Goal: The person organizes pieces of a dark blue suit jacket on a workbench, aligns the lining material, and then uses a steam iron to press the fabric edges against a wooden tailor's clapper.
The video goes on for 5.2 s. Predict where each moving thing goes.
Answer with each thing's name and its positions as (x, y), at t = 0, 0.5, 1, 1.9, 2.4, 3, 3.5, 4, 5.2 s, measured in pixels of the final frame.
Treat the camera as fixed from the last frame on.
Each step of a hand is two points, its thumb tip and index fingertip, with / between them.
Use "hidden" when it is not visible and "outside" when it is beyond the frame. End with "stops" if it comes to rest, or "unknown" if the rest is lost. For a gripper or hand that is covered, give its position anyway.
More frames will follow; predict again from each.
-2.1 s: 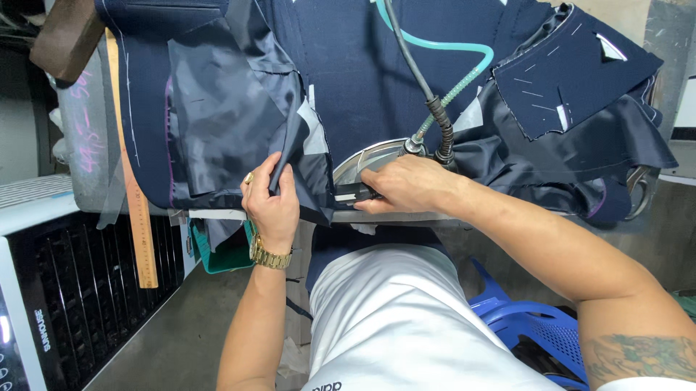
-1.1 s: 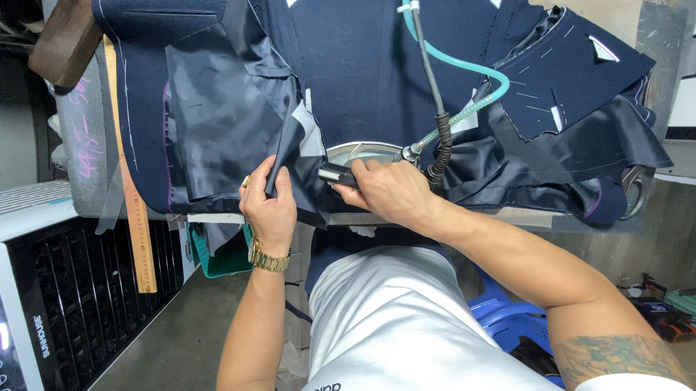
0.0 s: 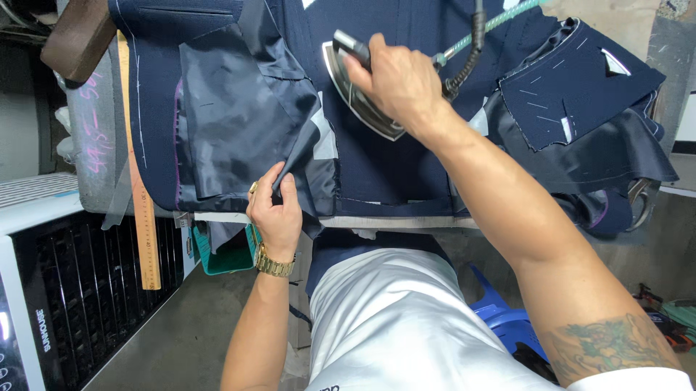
steam iron with teal hose: (372, 89) (378, 123) (388, 169) (391, 184) (387, 173) (381, 83) (393, 66) (459, 115) (450, 177)
dark blue suit jacket with lining: (370, 147) (367, 73) (366, 107) (377, 104) (373, 100) (388, 145) (410, 134) (408, 53) (434, 78)
left hand: (286, 177)/(283, 166) (283, 174)/(280, 165) (277, 174)/(276, 166) (280, 173)/(276, 164) (278, 173)/(275, 164) (323, 187)/(314, 176) (383, 49)/(373, 39) (459, 124)/(465, 78) (459, 208)/(482, 182)
right hand: (345, 58)/(381, 63) (354, 108)/(382, 110) (355, 192)/(381, 180) (353, 211)/(374, 199) (352, 184)/(375, 176) (351, 59)/(386, 61) (478, 148)/(489, 135) (497, 166)/(499, 160) (515, 186)/(521, 177)

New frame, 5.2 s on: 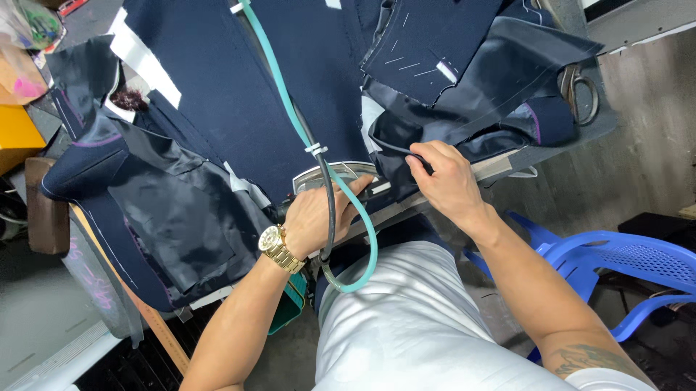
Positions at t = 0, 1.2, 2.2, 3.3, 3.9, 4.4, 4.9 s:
steam iron with teal hose: (335, 187) (328, 103) (330, 171) (337, 184) (329, 122) (312, 149) (292, 162)
dark blue suit jacket with lining: (277, 114) (260, 89) (279, 117) (275, 119) (262, 99) (266, 102) (236, 126)
left hand: (358, 209)/(369, 175) (328, 93)/(322, 59) (357, 179)/(362, 160) (364, 196)/(373, 162) (331, 115)/(327, 84) (311, 143)/(302, 110) (274, 154)/(252, 137)
right hand: (409, 158)/(409, 147) (417, 159)/(415, 152) (417, 159)/(419, 152) (409, 165)/(411, 157) (411, 165)/(411, 158) (410, 165)/(411, 156) (305, 172)/(304, 174)

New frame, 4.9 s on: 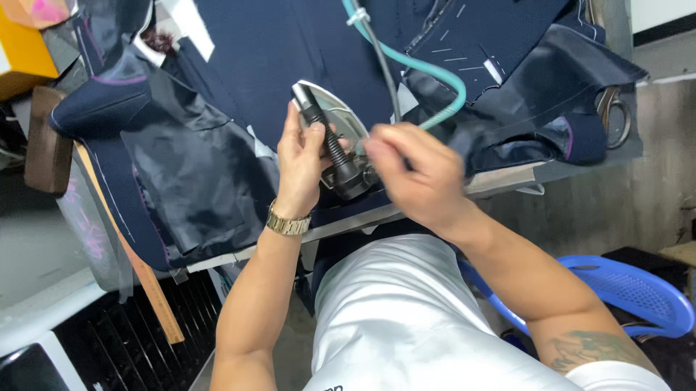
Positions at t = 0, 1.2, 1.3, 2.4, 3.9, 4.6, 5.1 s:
steam iron with teal hose: (332, 136) (348, 179) (346, 179) (352, 174) (347, 184) (357, 179) (357, 179)
dark blue suit jacket with lining: (283, 87) (290, 142) (288, 144) (279, 144) (276, 114) (343, 39) (333, 45)
left hand: (318, 124)/(294, 103) (284, 229)/(260, 230) (279, 233)/(262, 232) (255, 245)/(249, 240) (138, 220)/(118, 206) (317, 163)/(334, 154) (546, 126)/(516, 99)
right hand: (367, 143)/(366, 145) (323, 231)/(335, 206) (324, 231)/(337, 207) (320, 220)/(339, 197) (315, 232)/(301, 192) (600, 124)/(614, 121) (555, 141)/(546, 134)

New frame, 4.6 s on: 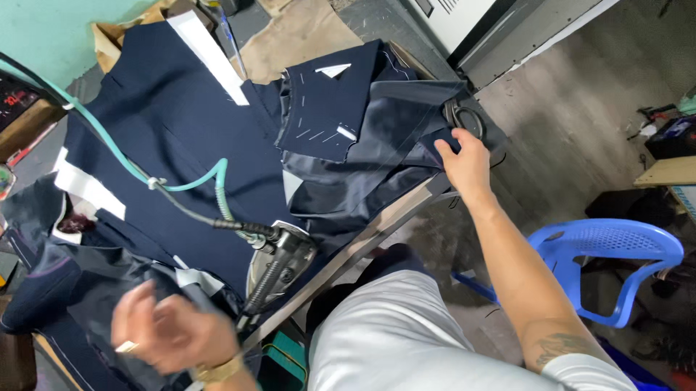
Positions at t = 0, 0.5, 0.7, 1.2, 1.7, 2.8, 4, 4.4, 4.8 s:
steam iron with teal hose: (277, 264) (277, 264) (277, 264) (277, 264) (273, 263) (275, 211) (275, 210) (282, 217) (274, 227)
dark blue suit jacket with lining: (217, 163) (218, 167) (208, 189) (222, 216) stops
wooden tailor's clapper: hidden hidden hidden (480, 152) (200, 360) outside (128, 370) stops
left hand: (158, 303)/(150, 299) (392, 164)/(364, 152) (377, 166)/(372, 162) (423, 221)/(406, 183) outside/(194, 354) outside/(129, 385) (158, 358)/(111, 373) stops
right hand: (438, 141)/(452, 132) (410, 169)/(400, 168) (410, 158)/(407, 122) (507, 168)/(499, 118) (233, 324)/(212, 303) (195, 232)/(225, 225) (199, 237)/(226, 229) (202, 243)/(231, 235) (187, 267)/(219, 250)

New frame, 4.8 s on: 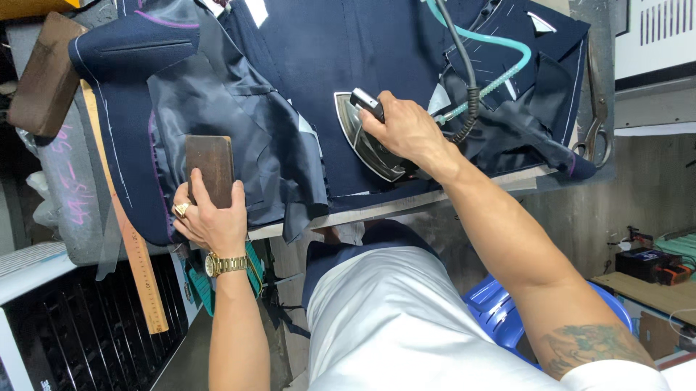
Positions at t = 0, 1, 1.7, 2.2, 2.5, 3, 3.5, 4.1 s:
steam iron with teal hose: (378, 136) (383, 166) (381, 171) (381, 168) (386, 144) (381, 114) (378, 71) (377, 45)
wooden tailor's clapper: (210, 176) (212, 174) (213, 173) (213, 172) (213, 173) (211, 174) (259, 141) (377, 134)
left hand: (236, 185)/(197, 172) (238, 182)/(200, 171) (239, 182)/(200, 169) (239, 181)/(201, 169) (239, 183)/(200, 170) (240, 183)/(199, 170) (290, 157)/(222, 133) (401, 143)/(357, 123)
right hand: (361, 113)/(382, 118) (369, 189)/(387, 174) (371, 202)/(383, 181) (368, 193)/(385, 182) (368, 142)/(388, 135) (371, 75)/(384, 87) (374, 16)/(385, 37) outside/(381, 5)

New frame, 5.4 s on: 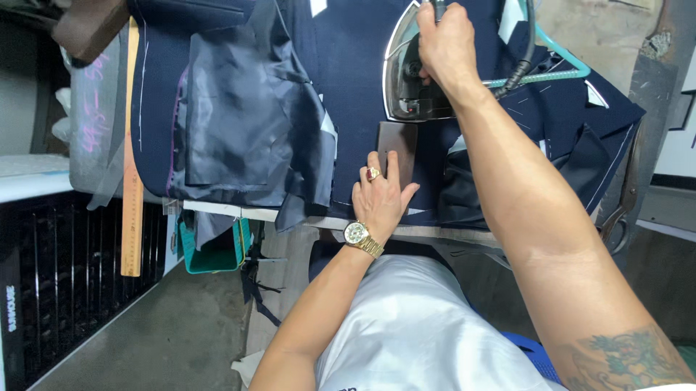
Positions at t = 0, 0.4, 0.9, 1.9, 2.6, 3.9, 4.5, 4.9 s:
steam iron with teal hose: (419, 65) (421, 65) (426, 61) (413, 55) (411, 80) (414, 54) (409, 59) outside
left hand: (416, 185)/(391, 153) (415, 195)/(406, 164) (412, 194)/(410, 165) (396, 194)/(402, 161) (399, 197)/(394, 169) (406, 190)/(393, 157) stops
right hand: (426, 4)/(430, 31) (428, 2)/(430, 32) (430, 3)/outside (407, 4)/(422, 25) (383, 89)/(400, 76) (384, 34)/(411, 27) (380, 49)/(402, 33) outside

